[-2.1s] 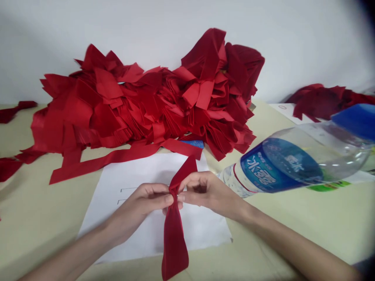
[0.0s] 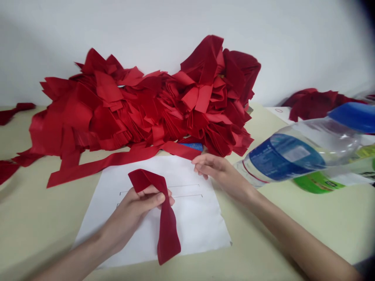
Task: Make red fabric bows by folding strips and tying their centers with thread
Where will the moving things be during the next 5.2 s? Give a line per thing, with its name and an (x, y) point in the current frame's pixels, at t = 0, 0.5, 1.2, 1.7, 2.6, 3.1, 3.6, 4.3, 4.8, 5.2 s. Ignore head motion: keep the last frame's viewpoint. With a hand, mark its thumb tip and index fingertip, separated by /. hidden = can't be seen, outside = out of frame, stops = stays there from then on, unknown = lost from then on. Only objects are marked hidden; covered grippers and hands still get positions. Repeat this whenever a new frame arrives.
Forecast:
red fabric bow: (165, 200) (160, 196) (156, 190) (150, 183) (147, 184) (149, 186) (153, 183) (159, 187) (159, 189) (162, 189)
blue utility knife: (190, 147) (187, 147) (187, 140) (175, 170) (181, 168) (184, 170) (197, 158) (197, 162) stops
left hand: (166, 192)/(169, 203) (161, 188)/(165, 197) (159, 183)/(160, 192) (153, 177)/(152, 184) (149, 177)/(146, 186) (154, 180)/(148, 192) (157, 176)/(159, 183) (161, 180)/(155, 189) (162, 182)/(161, 184) (162, 185)/(160, 191)
right hand: (198, 166)/(194, 165) (186, 149)/(179, 143) (188, 146)/(190, 139) (175, 179)/(170, 163) (174, 173)/(169, 174) (167, 182)/(170, 176) (178, 161)/(179, 154) (165, 183)/(166, 191) (164, 183)/(165, 192) (164, 184)/(168, 190)

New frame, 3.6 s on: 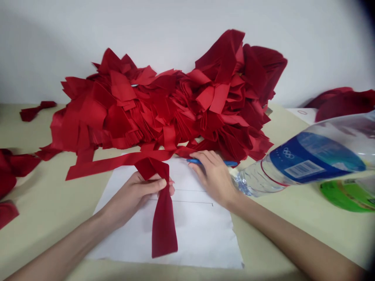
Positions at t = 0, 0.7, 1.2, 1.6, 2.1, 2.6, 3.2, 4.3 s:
red fabric bow: (165, 187) (171, 192) (170, 193) (173, 194) (170, 188) (174, 189) (176, 196) (176, 181)
left hand: (168, 179)/(171, 187) (173, 184)/(166, 193) (174, 186)/(172, 189) (174, 190)/(171, 196) (173, 186)/(172, 184) (174, 187)/(177, 190) (177, 190)/(182, 197) (148, 183)/(150, 177)
right hand: (190, 164)/(191, 157) (177, 187)/(178, 196) (176, 188)/(177, 197) (175, 188)/(179, 195) (177, 183)/(177, 190) (178, 183)/(179, 190) (182, 188)/(181, 194) (202, 173)/(203, 171)

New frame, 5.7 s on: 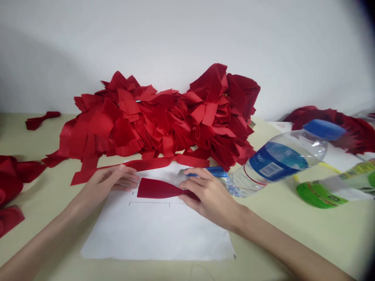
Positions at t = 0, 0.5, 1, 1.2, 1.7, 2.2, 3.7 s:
red fabric bow: (180, 191) (170, 194) (167, 196) stops
left hand: (128, 167)/(136, 172) (149, 191)/(150, 190) (148, 192)/(150, 193) (147, 190)/(149, 191) (128, 177)/(133, 175) (143, 209)/(154, 202) (135, 189)/(136, 183)
right hand: (180, 194)/(179, 191) (179, 200)/(174, 193) (176, 203)/(167, 200) (180, 206)/(175, 199) (182, 204)/(178, 199) (207, 178)/(201, 178) (202, 193)/(201, 194)

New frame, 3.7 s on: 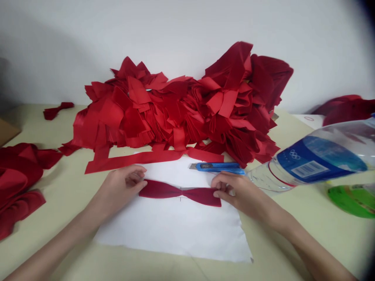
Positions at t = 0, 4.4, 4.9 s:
right hand: (216, 190)/(215, 191) (245, 211)/(234, 192) (237, 209)/(225, 191)

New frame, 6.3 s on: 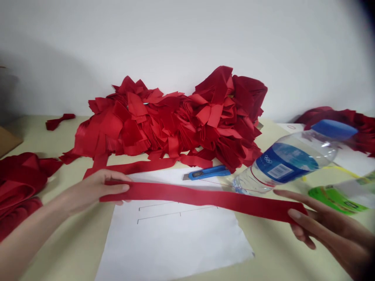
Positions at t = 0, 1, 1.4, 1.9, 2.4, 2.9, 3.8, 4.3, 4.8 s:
red fabric strip: (202, 197) (173, 206) (177, 197) (174, 192) (176, 189) (176, 189) (177, 188) (178, 190) (176, 212)
left hand: (132, 185)/(137, 183) (144, 198)/(153, 192) (143, 191)/(142, 194) (136, 189)/(136, 185) (140, 187)/(136, 185) (136, 187)/(135, 184) (137, 188)/(136, 188) (138, 189)/(138, 190) (158, 213)/(158, 215)
right hand: (269, 218)/(252, 206) (205, 203)/(203, 200) (210, 181)/(206, 187) (211, 184)/(210, 178) (211, 183)/(207, 182) (209, 184)/(210, 182) (216, 176)/(222, 182) (212, 179)/(219, 186) (171, 222)/(171, 212)

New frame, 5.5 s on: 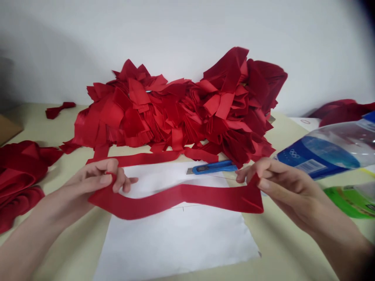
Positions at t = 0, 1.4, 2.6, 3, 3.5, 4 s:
red fabric strip: (182, 194) (192, 202) (183, 203) stops
left hand: (119, 173)/(108, 185) (174, 197)/(180, 200) (180, 209)/(181, 215) (177, 212)/(182, 216) (167, 226)/(181, 214) (166, 222)/(181, 210)
right hand: (254, 178)/(255, 183) (206, 193)/(207, 199) (217, 178)/(210, 174) (223, 239)/(213, 236) (221, 235)/(210, 232) (228, 207)/(215, 202)

